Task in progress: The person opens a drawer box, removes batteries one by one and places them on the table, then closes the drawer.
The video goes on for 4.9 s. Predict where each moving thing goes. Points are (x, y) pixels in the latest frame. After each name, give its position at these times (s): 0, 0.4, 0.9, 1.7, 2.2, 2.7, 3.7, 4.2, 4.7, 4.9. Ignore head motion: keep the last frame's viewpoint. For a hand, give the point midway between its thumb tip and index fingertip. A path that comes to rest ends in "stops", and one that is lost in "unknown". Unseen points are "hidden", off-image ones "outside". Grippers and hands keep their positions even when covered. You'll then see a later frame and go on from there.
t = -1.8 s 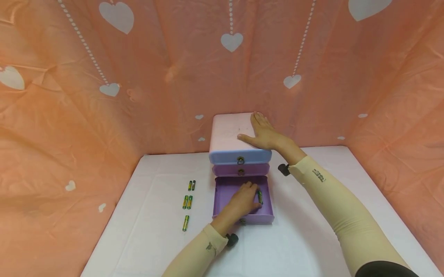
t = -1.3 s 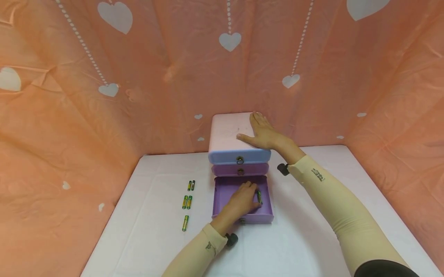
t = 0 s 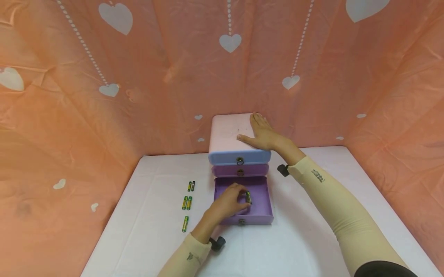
green and yellow battery: (248, 198) (242, 196) (234, 196) (215, 198) (201, 201) (190, 206) (181, 217) (182, 221) stops
left hand: (246, 200) (240, 198) (231, 198) (212, 200) (199, 203) (187, 207) (179, 220) stops

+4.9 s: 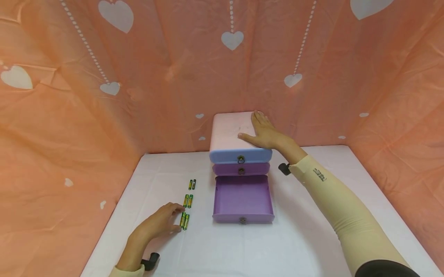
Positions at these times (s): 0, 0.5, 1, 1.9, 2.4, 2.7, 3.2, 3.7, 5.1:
left hand: (180, 221) (189, 210) (200, 209) (220, 217) (230, 228) (234, 231) (238, 233) (239, 233) (245, 234)

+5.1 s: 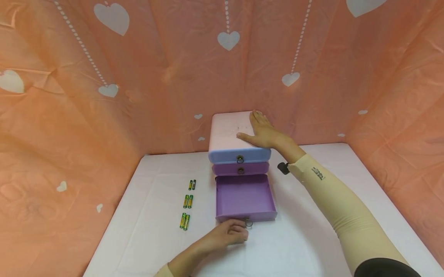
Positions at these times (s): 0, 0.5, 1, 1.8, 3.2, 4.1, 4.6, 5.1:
purple plastic drawer with ring pull: (245, 199) (245, 200) (245, 200) (246, 199) (243, 192) (242, 189) (241, 186) (241, 184)
left hand: (243, 233) (247, 232) (248, 229) (247, 228) (245, 212) (243, 203) (242, 198) (242, 195)

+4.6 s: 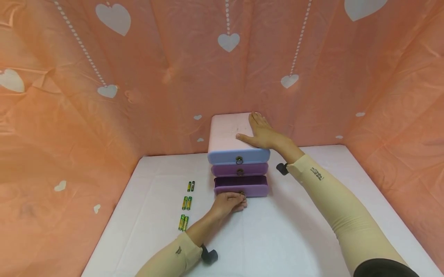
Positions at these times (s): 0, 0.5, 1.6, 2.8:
left hand: (242, 198) (241, 195) (240, 189) unknown

